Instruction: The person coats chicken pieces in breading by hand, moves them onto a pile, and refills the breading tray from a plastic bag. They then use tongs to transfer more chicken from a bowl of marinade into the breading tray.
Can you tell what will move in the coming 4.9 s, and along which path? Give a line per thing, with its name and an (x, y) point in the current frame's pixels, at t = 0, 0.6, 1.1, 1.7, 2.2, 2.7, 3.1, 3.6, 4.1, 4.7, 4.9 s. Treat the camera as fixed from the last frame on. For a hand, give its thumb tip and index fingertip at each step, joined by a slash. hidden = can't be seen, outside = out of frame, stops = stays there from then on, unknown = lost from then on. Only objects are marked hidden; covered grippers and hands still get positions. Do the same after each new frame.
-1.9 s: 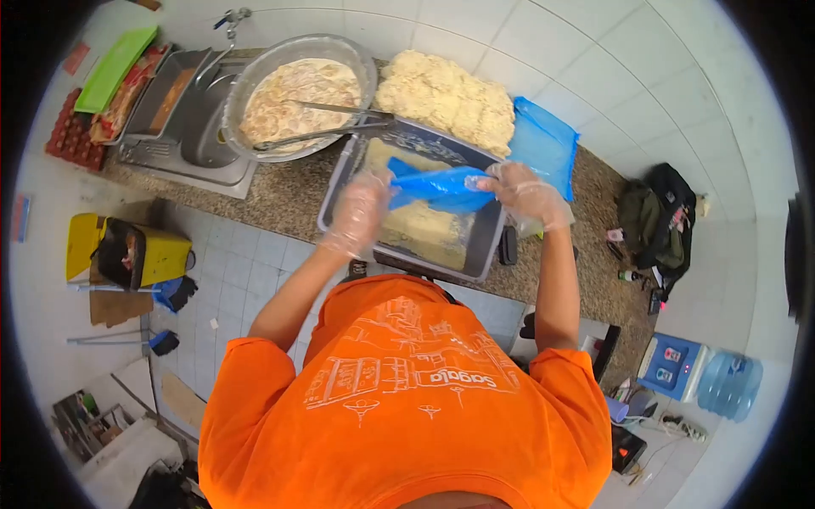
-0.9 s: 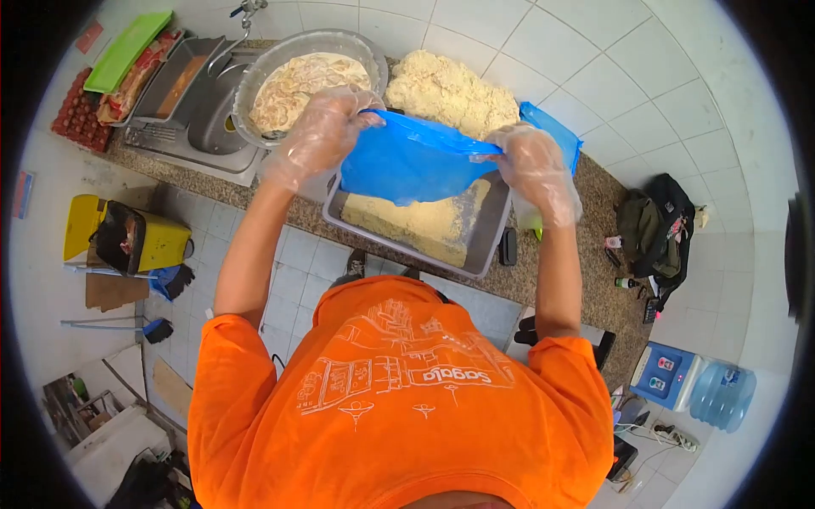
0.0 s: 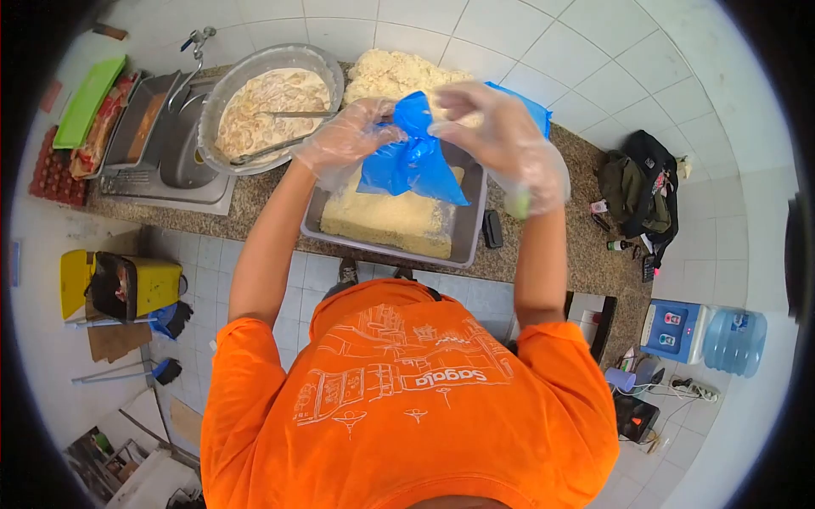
blue plastic breading bag: (411, 159) (404, 157) (407, 155) (381, 152) (424, 170) (465, 162) (460, 176) (445, 171) (440, 159) (328, 164) (309, 166)
left hand: (407, 133)/(409, 124) (399, 130)/(399, 123) (394, 128)/(400, 115) (367, 123)/(367, 116) (433, 146)/(429, 124) (380, 204)/(368, 168) (366, 175)/(365, 167) (357, 157)/(359, 162) (368, 157)/(366, 158) (344, 155)/(349, 138) (358, 155)/(354, 132)
right hand: (445, 135)/(448, 103) (473, 161)/(463, 149) (473, 182)/(473, 167) (460, 164)/(465, 153) (430, 172)/(437, 154) (466, 149)/(470, 147) (509, 146)/(513, 140) (496, 158)/(493, 150) (479, 141)/(487, 129) (330, 156)/(339, 144) (322, 158)/(330, 144)

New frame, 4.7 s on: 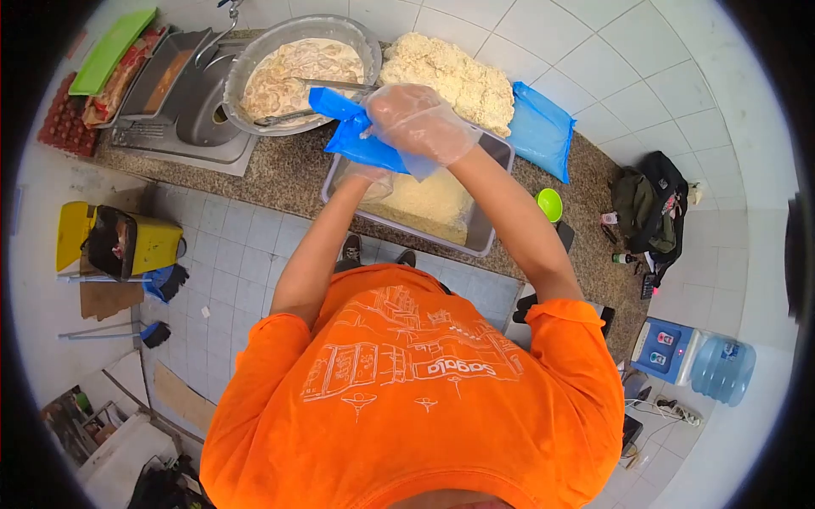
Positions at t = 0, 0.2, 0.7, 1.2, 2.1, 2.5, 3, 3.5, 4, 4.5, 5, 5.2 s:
blue plastic breading bag: (363, 134) (345, 133) (470, 130) (514, 146) (445, 96) (452, 88) (550, 182) (451, 139) (345, 152) (153, 244) (102, 241) (106, 219)
left hand: (377, 129)/(382, 113) (394, 129)/(391, 107) (413, 113)/(404, 112) (401, 73)/(409, 81) (455, 115)/(448, 105) (415, 86)/(412, 82) (474, 176)/(496, 163) (440, 127)/(442, 114) (270, 176)/(260, 162) (121, 263)/(122, 269) (88, 249)/(90, 255) (113, 249)/(120, 249)
right hand: (374, 122)/(385, 112) (364, 123)/(374, 111) (466, 85)/(496, 86) (595, 142)/(562, 132) (475, 108)/(482, 99) (525, 134)/(527, 125) (537, 151)/(535, 143) (516, 177)/(512, 174) (415, 176)/(410, 162) (213, 199)/(216, 190) (164, 204)/(176, 198) (157, 187)/(171, 182)

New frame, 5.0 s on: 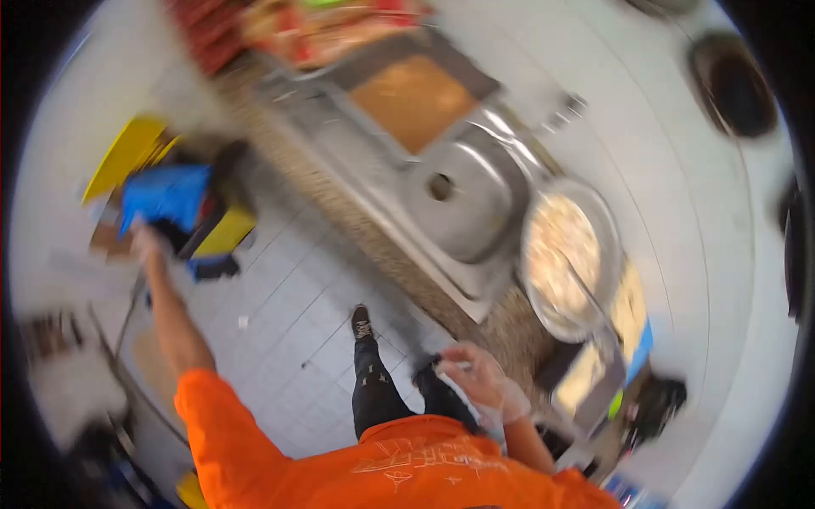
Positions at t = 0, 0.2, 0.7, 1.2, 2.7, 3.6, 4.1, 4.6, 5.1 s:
blue plastic breading bag: (166, 197) (183, 170) stops
metal tongs: (588, 299) (588, 299) (575, 301) (613, 299) (623, 347) (623, 369) (591, 294) (586, 290) (614, 384)
marinated chicken piece: hidden hidden hidden hidden (598, 288) (567, 389) stops
marinated chicken piece: hidden hidden hidden hidden hidden hidden hidden (550, 235) (591, 319)
left hand: (150, 218)/(147, 222) (198, 249)/(202, 245) (493, 310)/(484, 302) (553, 328)/(530, 313) (559, 332)/(555, 332) (554, 337)/(548, 333) (539, 338)/(535, 335) (529, 338)/(525, 335) (546, 338)/(543, 336)
right hand: (446, 365)/(447, 352) (471, 361)/(472, 348) (597, 323)/(608, 304) (633, 304)/(628, 302) (635, 378)/(634, 370) (635, 392)/(638, 387) (609, 302)/(607, 302) (602, 315)/(600, 316) (627, 412)/(626, 403)

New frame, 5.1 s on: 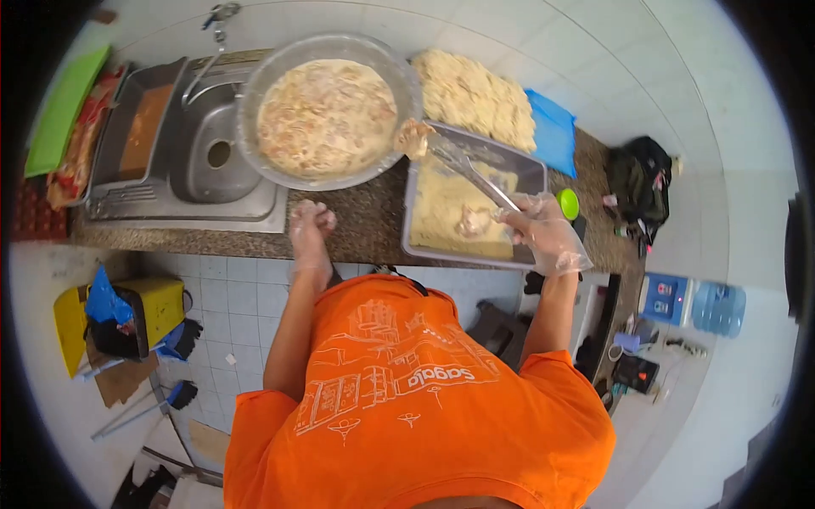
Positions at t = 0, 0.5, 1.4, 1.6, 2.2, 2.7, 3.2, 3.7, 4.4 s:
metal tongs: (484, 186) (546, 237) (373, 122) (392, 126) (523, 224) (400, 120) (368, 81) (485, 160) (419, 131)
marinated chicken piece: (413, 137) (450, 195) stops
marinated chicken piece: hidden hidden (329, 106) (336, 100) (475, 192) stops
marinated chicken piece: hidden hidden hidden hidden hidden hidden (306, 72) (413, 123) hidden
left hand: (313, 202)/(312, 202) (320, 198)/(321, 199) (303, 207)/(302, 207) (309, 199)/(309, 199) (316, 192)/(319, 195) (307, 189)/(308, 191) (289, 207)/(291, 207) (315, 192)/(316, 192) (307, 192)/(310, 194)
right hand: (503, 213)/(498, 200) (543, 247)/(552, 241) (384, 134)/(389, 131) (404, 141)/(404, 142) (534, 242)/(534, 236) (409, 123)/(413, 118) (362, 77)/(364, 78) (499, 183)/(494, 178) (430, 131)/(434, 124)

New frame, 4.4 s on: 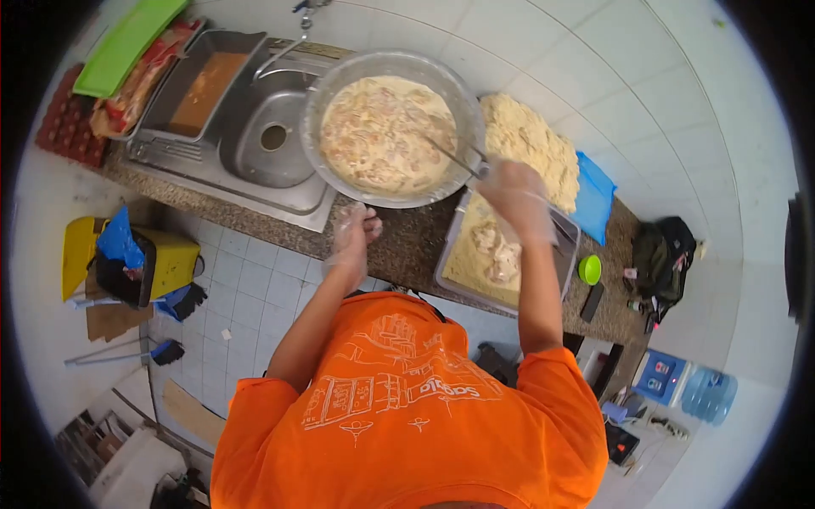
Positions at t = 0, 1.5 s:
metal tongs: (481, 176) (563, 228)
right hand: (492, 178)/(496, 172) (554, 249)/(566, 239)

